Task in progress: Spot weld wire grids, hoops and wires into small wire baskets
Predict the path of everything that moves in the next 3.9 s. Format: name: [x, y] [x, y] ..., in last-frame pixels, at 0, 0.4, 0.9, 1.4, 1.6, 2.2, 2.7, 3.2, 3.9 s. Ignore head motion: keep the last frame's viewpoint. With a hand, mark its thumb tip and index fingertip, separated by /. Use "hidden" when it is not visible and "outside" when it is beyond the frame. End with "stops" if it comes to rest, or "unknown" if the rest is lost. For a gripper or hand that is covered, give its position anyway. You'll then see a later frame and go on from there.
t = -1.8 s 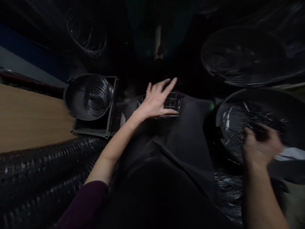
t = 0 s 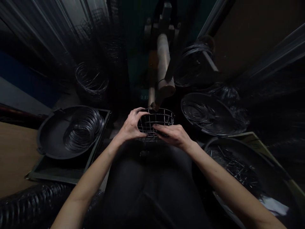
round wire basket: [155, 124] [154, 122] [154, 120] [153, 116] [151, 114] [145, 130] [156, 128] [155, 124] [153, 122]
short wire pieces: [156, 128] hidden hidden hidden hidden [161, 145] hidden hidden hidden
left hand: [145, 133]/[148, 114] [147, 130]/[150, 112] [148, 123]/[149, 105] [148, 114]/[148, 96] [142, 121]/[132, 99] [138, 139]/[130, 118] [150, 136]/[150, 119] [150, 130]/[150, 113] [150, 120]/[148, 105]
right hand: [157, 133]/[152, 127] [157, 129]/[153, 123] [163, 119]/[166, 120] [166, 107]/[167, 109] [193, 132]/[182, 133] [163, 155]/[162, 149] [159, 137]/[154, 128] [160, 129]/[153, 123] [163, 118]/[164, 117]

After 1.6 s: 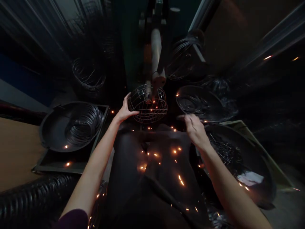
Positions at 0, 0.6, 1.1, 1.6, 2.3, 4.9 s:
round wire basket: [148, 104] [143, 117] [153, 115] [151, 112] [150, 110] [149, 118]
left hand: [140, 110]/[130, 91] [137, 126]/[129, 106] [148, 123]/[147, 108] [148, 117]/[147, 102] [147, 109]/[145, 96] [144, 129]/[137, 109]
right hand: [184, 115]/[175, 119] [159, 135]/[159, 131] [156, 123]/[151, 116] [156, 116]/[150, 111] [159, 106]/[159, 106] [185, 143]/[183, 141]

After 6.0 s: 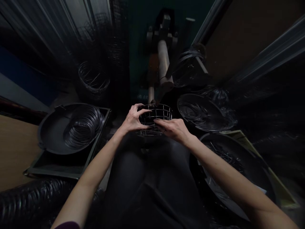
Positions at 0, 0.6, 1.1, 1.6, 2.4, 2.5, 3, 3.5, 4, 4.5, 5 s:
round wire basket: [154, 120] [153, 119] [153, 113] [151, 108] [150, 122] [151, 122] [156, 120] [155, 117] [153, 115] [153, 113] [151, 109]
left hand: [149, 127]/[151, 112] [150, 122]/[149, 107] [151, 114]/[149, 99] [141, 120]/[132, 98] [144, 132]/[145, 115] [147, 132]/[147, 115] [151, 129]/[152, 111] [150, 125]/[151, 107] [150, 120]/[150, 103] [150, 114]/[149, 96] [143, 113]/[137, 88]
right hand: [157, 125]/[153, 121] [161, 121]/[158, 118] [163, 110]/[161, 109] [184, 120]/[176, 132] [149, 126]/[149, 125] [150, 129]/[150, 122] [159, 126]/[154, 120] [157, 121]/[154, 117] [161, 116]/[161, 114] [161, 108]/[162, 106] [170, 100]/[170, 96]

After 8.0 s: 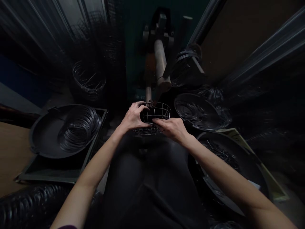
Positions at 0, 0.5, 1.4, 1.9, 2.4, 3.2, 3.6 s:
round wire basket: [153, 119] [151, 117] [150, 109] [146, 122] [151, 122] [149, 119] [149, 113]
short wire pieces: hidden hidden [175, 111] [156, 126] hidden hidden hidden
left hand: [150, 125]/[148, 111] [150, 121]/[147, 107] [144, 116]/[138, 94] [139, 129]/[139, 112] [147, 129]/[148, 115] [148, 122]/[148, 106] [149, 114]/[147, 98]
right hand: [158, 124]/[152, 120] [157, 120]/[153, 116] [177, 107]/[171, 113] [155, 136]/[152, 127] [156, 129]/[151, 124] [158, 120]/[154, 116] [159, 110]/[159, 109]

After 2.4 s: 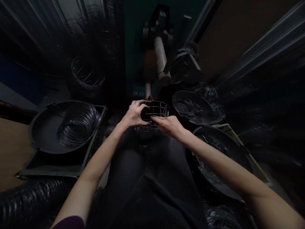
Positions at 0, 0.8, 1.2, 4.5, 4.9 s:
round wire basket: [152, 116] [150, 113] [149, 108] [147, 151] [155, 150]
left hand: [147, 123]/[148, 110] [149, 116]/[149, 101] [149, 109]/[147, 94] [121, 157]/[118, 149] [141, 143]/[141, 140]
right hand: [156, 123]/[151, 118] [158, 114]/[154, 110] [159, 105]/[158, 104] [173, 134]/[172, 136] [196, 51]/[198, 46]

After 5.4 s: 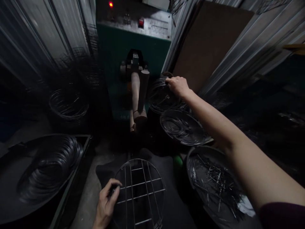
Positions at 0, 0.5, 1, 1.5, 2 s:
round wire basket: [140, 196] [142, 197] [140, 217] [145, 196] [145, 197]
wire hoop: hidden [164, 91] [154, 191] [145, 194] [145, 195]
left hand: [118, 185]/[121, 188] [119, 181]/[121, 175] [112, 186]/[121, 166] [116, 190]/[118, 176] [124, 196]/[119, 179]
right hand: [169, 85]/[170, 83] [177, 88]/[175, 88] [150, 152]/[146, 150] [154, 166]/[150, 158] [162, 189]/[161, 169]

